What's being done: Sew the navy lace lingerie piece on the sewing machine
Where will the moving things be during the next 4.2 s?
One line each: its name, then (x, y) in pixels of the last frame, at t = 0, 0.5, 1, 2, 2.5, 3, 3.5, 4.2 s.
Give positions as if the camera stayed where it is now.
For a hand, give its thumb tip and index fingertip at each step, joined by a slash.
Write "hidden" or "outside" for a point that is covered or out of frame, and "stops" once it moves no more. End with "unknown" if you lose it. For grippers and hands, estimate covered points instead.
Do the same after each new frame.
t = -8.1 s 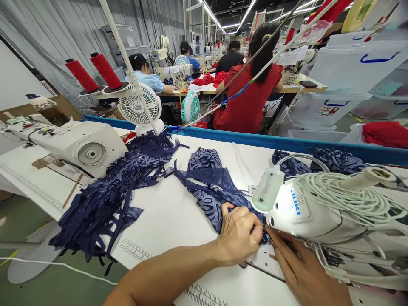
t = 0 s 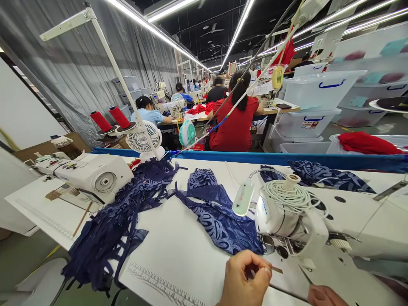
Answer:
left hand: (270, 266)/(269, 272) (252, 237)/(253, 243) (251, 236)/(253, 242) (252, 238)/(253, 244) (252, 239)/(253, 244) (252, 239)/(254, 244) stops

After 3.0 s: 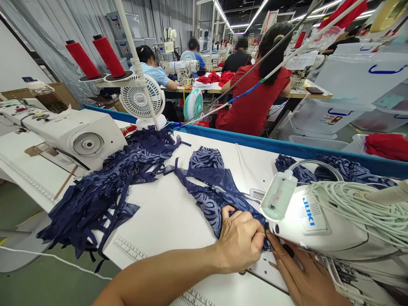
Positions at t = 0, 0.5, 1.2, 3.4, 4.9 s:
left hand: (257, 233)/(259, 238) (255, 230)/(257, 237) (256, 230)/(257, 238) (268, 250)/(267, 251) (255, 233)/(257, 237)

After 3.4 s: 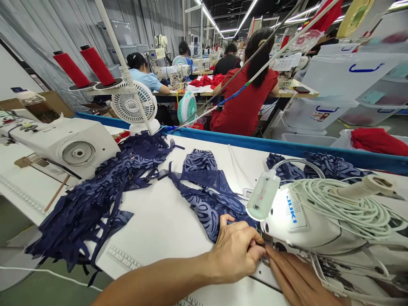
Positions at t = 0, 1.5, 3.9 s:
left hand: (261, 250)/(260, 250) (248, 233)/(250, 237) (248, 231)/(250, 237)

